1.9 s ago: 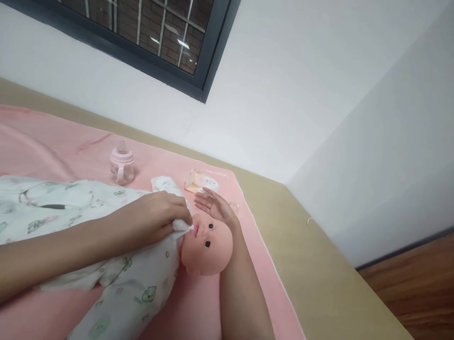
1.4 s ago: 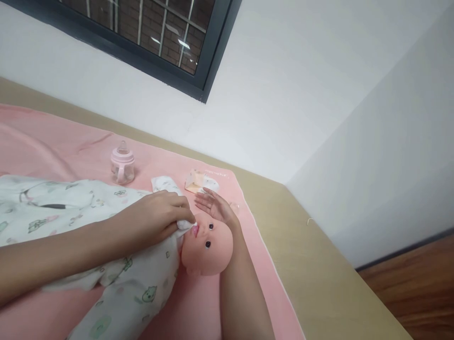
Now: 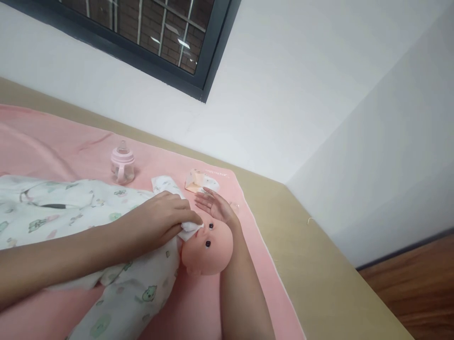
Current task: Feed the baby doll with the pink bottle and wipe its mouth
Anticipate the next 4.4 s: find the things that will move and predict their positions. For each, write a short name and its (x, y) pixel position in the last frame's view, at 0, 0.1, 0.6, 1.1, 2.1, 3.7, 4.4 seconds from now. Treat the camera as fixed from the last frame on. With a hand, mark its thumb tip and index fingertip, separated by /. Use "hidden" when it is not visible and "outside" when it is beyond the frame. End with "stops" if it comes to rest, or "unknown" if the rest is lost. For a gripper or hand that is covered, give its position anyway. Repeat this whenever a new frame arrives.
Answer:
white folded wipe: (190, 229) (189, 220) (174, 193) (210, 180) (201, 178) (201, 178) hidden
pink baby bottle: (123, 163) (123, 163) (123, 163) (123, 163) (123, 163) (131, 149) (161, 186)
clear bottle cap: (235, 207) (235, 207) hidden hidden hidden (238, 201) (195, 173)
left hand: (178, 219)/(196, 229) (179, 213)/(197, 218) (177, 184)/(182, 177) (162, 163)/(166, 152) (118, 126)/(112, 125) (135, 156)/(141, 141) (151, 203)/(179, 160)
right hand: (211, 191)/(204, 189) (211, 191)/(203, 189) (208, 197)/(194, 196) (218, 181)/(216, 182) (211, 192)/(206, 181) (229, 198)/(240, 195) (179, 190)/(201, 153)

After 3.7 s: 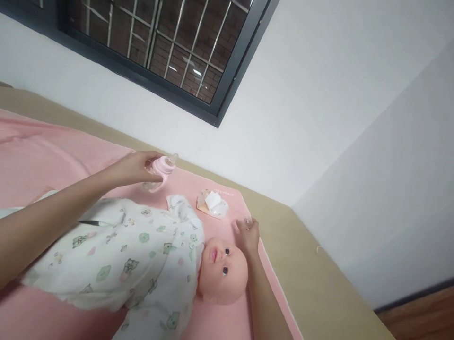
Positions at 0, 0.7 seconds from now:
pink baby bottle: (159, 172) (192, 212)
clear bottle cap: (247, 224) (227, 206)
left hand: (162, 178)/(166, 164) (183, 227)/(205, 187)
right hand: (239, 221)/(249, 217) (214, 220)/(228, 185)

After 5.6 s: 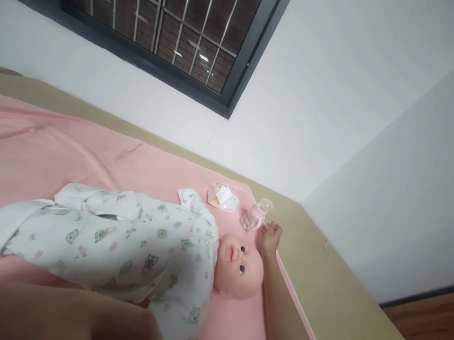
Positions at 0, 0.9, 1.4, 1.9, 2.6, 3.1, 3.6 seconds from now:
pink baby bottle: (255, 216) (255, 216) (255, 215) (262, 204) (223, 211) (176, 160) hidden
clear bottle cap: (265, 206) (265, 206) (264, 206) (278, 195) (249, 200) (285, 199) (247, 221)
right hand: (273, 223)/(271, 224) (258, 211)/(271, 201) (254, 213)/(272, 202) (265, 200)/(288, 189) (231, 222)/(261, 187) (273, 201)/(295, 195) (243, 223)/(250, 216)

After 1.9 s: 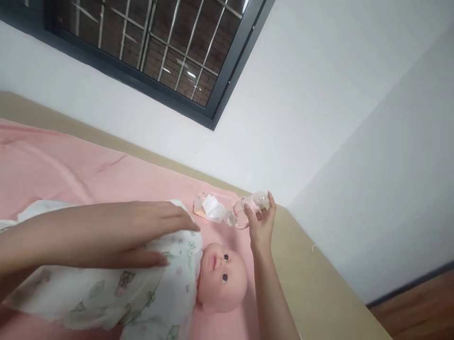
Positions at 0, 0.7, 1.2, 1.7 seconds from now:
pink baby bottle: (246, 210) (204, 218) (159, 170) hidden
clear bottle cap: (261, 200) (229, 206) (267, 203) (235, 228)
right hand: (247, 205)/(269, 194) (207, 226)/(238, 192) (254, 205)/(275, 198) (230, 230)/(238, 223)

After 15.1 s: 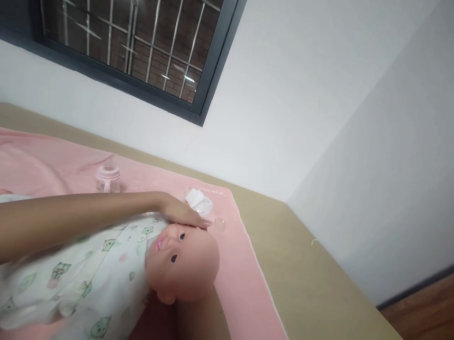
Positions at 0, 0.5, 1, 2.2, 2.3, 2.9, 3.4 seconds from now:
white folded wipe: (195, 198) (195, 198) (195, 198) (193, 199) (192, 197) (167, 194) (152, 219)
baby doll in patterned onesie: (82, 269) (83, 269) (92, 268) (89, 260) stops

